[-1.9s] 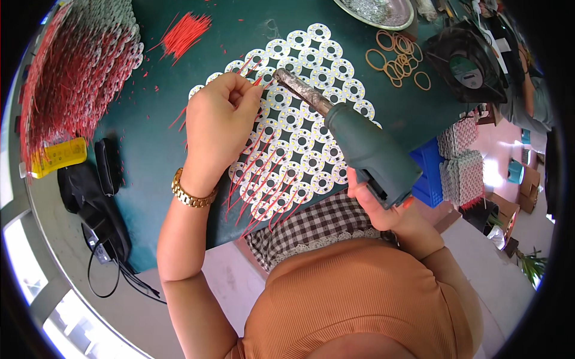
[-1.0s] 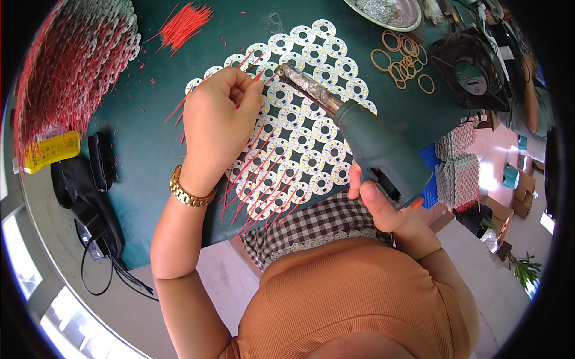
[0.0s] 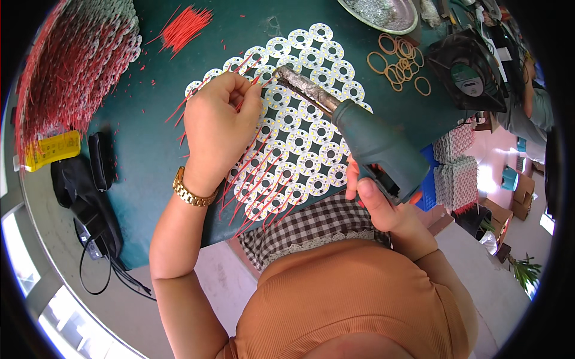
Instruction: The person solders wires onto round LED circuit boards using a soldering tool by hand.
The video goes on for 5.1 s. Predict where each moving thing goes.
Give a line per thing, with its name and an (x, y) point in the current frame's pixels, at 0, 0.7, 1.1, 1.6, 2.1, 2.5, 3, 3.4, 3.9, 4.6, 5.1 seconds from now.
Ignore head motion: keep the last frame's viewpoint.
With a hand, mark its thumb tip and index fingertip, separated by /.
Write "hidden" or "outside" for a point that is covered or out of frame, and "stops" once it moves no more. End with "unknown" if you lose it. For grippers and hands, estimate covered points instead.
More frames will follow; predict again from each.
green soldering gun: (365, 137) (364, 141) (359, 143) (364, 140) (385, 162) (369, 160) (357, 164) (352, 165) (362, 164) (375, 170) (359, 172)
small bunch of red wires: (255, 81) (256, 81) (256, 82) (255, 81) (236, 77) (261, 87) (261, 89) (260, 89) (261, 88) (265, 88) (269, 95)
left hand: (255, 89)/(248, 93) (255, 91)/(250, 98) (256, 89)/(251, 96) (255, 89)/(250, 96) (231, 83)/(226, 82) (258, 96)/(251, 98) (257, 96)/(247, 102) (260, 96)/(249, 100) (260, 98)/(251, 104) (269, 98)/(260, 101) (266, 100)/(259, 105)
right hand: (358, 183)/(352, 177) (356, 192)/(350, 181) (349, 192)/(349, 191) (361, 187)/(349, 173) (365, 206)/(359, 157) (351, 205)/(345, 166) (342, 205)/(343, 187) (343, 204)/(343, 191) (346, 204)/(345, 190) (360, 202)/(355, 182) (349, 207)/(351, 190)

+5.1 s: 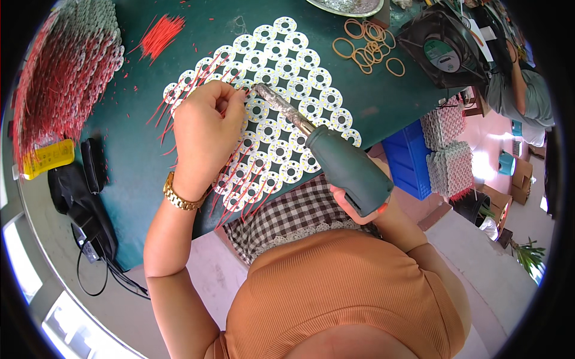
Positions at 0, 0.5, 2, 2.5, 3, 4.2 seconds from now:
green soldering gun: (336, 157) (336, 156) (347, 169) (351, 172) (372, 176) (369, 170)
small bunch of red wires: (242, 89) (241, 88) (245, 100) (244, 101) (250, 99) (250, 99)
left hand: (239, 94)/(233, 100) (239, 94)/(234, 98) (245, 113)/(233, 120) (244, 113)/(234, 120) (257, 117)/(246, 121) (254, 114)/(243, 119)
right hand: (328, 193)/(328, 176) (334, 195)/(330, 178) (337, 204)/(330, 186) (336, 203)/(336, 184) (351, 207)/(352, 181) (349, 204)/(348, 174)

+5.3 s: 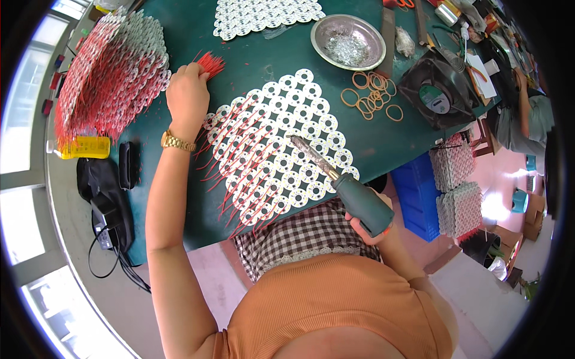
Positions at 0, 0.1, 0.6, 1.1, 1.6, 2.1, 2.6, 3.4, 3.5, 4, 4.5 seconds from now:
green soldering gun: (353, 194) (356, 191) (356, 189) (363, 192) (357, 213) (347, 213) (345, 217) (364, 218) (363, 217) (357, 218) (375, 220)
small bunch of red wires: hidden hidden (197, 71) (254, 154) (269, 169) (267, 168) (267, 169) (280, 168) (281, 169) (279, 167) (277, 166)
left hand: (206, 71)/(201, 74) (204, 72)/(200, 73) (198, 73)/(192, 74) (247, 159)/(245, 161) (263, 174)/(257, 180) (263, 172)/(256, 178) (265, 175)/(256, 180) (277, 172)/(269, 178) stops
right hand: (348, 221)/(347, 199) (348, 220)/(347, 202) (347, 219)/(347, 200) (352, 220)/(351, 195) (346, 239)/(345, 215) (346, 239)/(346, 219) (345, 240)/(346, 218) (351, 242)/(353, 214) (351, 244)/(350, 219) (351, 243)/(350, 227) (352, 244)/(353, 215)

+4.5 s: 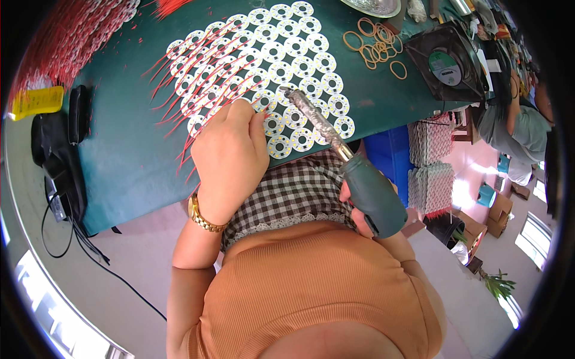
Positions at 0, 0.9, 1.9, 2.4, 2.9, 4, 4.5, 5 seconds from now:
green soldering gun: (365, 183) (364, 193) (362, 194) (374, 193) (372, 199) (365, 209) (382, 205) (378, 215)
small bunch of red wires: (260, 107) (263, 124) (260, 119) (259, 119) (271, 128) (273, 132) (267, 136) (270, 147)
left hand: (258, 113)/(249, 124) (257, 125)/(250, 134) (257, 127)/(248, 138) (260, 127)/(249, 137) (269, 134)/(261, 136) (269, 136)/(260, 138) (262, 140)/(252, 140) (266, 154)/(260, 154)
right hand: (337, 208)/(341, 175) (339, 210)/(344, 181) (339, 214)/(342, 193) (346, 206)/(352, 193) (345, 209)/(347, 191) (350, 221)/(355, 200) (351, 211)/(358, 199) (350, 221)/(352, 211)

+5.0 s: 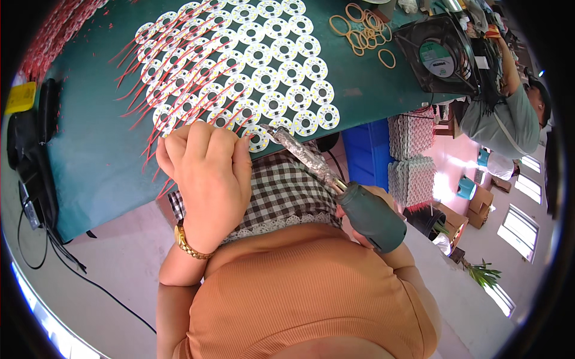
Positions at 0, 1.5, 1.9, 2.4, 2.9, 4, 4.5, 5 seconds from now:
small bunch of red wires: (246, 136) (221, 168) (250, 146) (253, 147) hidden (270, 137) stops
left hand: (243, 144)/(236, 144) (219, 181)/(212, 188) (246, 155)/(242, 155) (248, 153)/(241, 157) unknown
right hand: (333, 214)/(333, 204) (334, 216)/(341, 208) (333, 219)/(338, 207) (339, 216)/(345, 215) (338, 220)/(343, 214) (338, 213)/(342, 199) (340, 223)/(346, 202) (349, 224)/(347, 204)

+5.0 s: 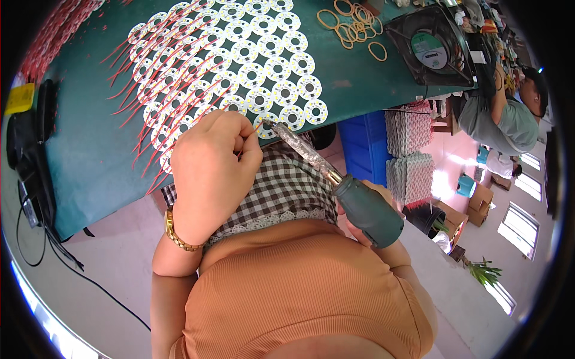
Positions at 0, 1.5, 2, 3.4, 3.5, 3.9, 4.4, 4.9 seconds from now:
green soldering gun: (358, 200) (360, 161) (362, 153) (355, 155) (353, 156) (356, 181) (347, 186) (341, 191)
small bunch of red wires: hidden hidden outside (87, 51) (148, 97) (242, 106) stops
left hand: (243, 137)/(242, 137) outside outside (88, 62)/(94, 63) (142, 88)/(140, 94) (234, 114)/(225, 123) stops
right hand: (341, 217)/(339, 198) (336, 184)/(335, 178) (335, 176)/(336, 172) (329, 167)/(332, 149) (327, 172)/(330, 154) (340, 202)/(329, 178) (323, 205)/(324, 184) (322, 204)/(330, 181)

